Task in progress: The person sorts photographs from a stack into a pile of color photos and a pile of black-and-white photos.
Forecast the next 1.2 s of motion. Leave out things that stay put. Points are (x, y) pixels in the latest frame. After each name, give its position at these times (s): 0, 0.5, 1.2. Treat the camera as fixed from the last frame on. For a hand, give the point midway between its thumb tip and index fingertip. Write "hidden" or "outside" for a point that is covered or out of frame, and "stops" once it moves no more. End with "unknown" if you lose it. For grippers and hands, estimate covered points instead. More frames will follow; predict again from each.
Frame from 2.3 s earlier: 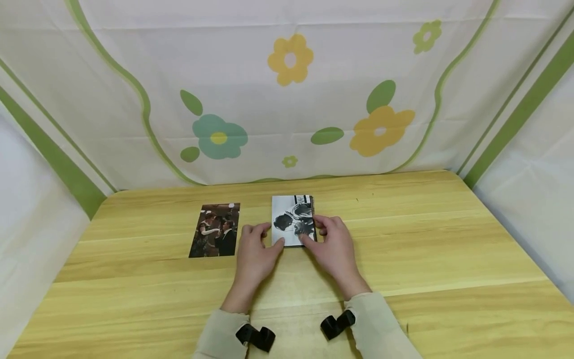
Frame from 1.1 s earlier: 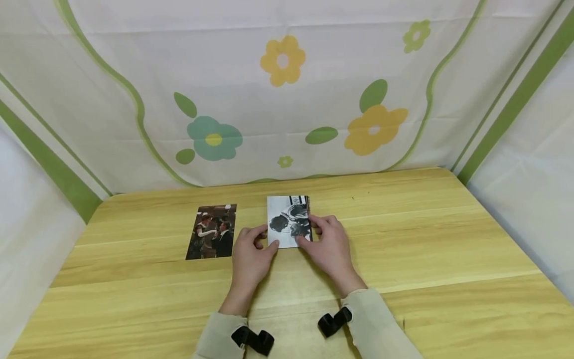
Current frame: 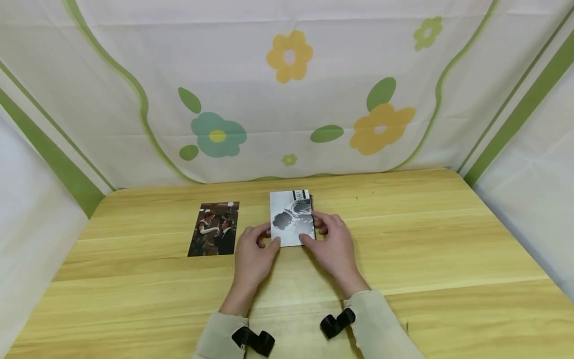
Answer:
left hand: (274, 233) (273, 231) (264, 225)

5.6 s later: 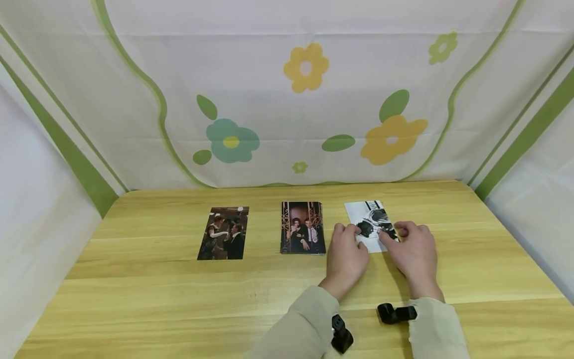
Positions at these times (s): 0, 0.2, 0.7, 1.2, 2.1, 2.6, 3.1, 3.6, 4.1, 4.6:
left hand: (363, 240) (363, 240) (353, 231) (283, 229) (272, 238) (283, 240) stops
right hand: (391, 232) (392, 232) (380, 221) (342, 219) (326, 230) (321, 234) stops

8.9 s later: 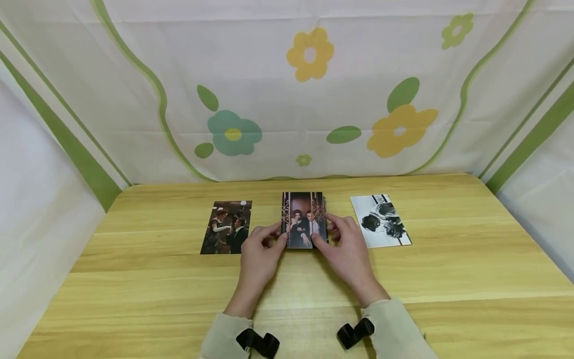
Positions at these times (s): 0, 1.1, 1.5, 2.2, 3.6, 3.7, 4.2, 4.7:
reddish color photo of two seated people: (303, 219) (290, 214) (254, 214) (223, 223) stops
left hand: (284, 231) (265, 225) (227, 226) (197, 233) (255, 228) (267, 231) (287, 235) (289, 239)
right hand: (320, 225) (308, 222) (270, 224) (241, 231) (292, 237) (304, 233) (325, 229) (323, 233)

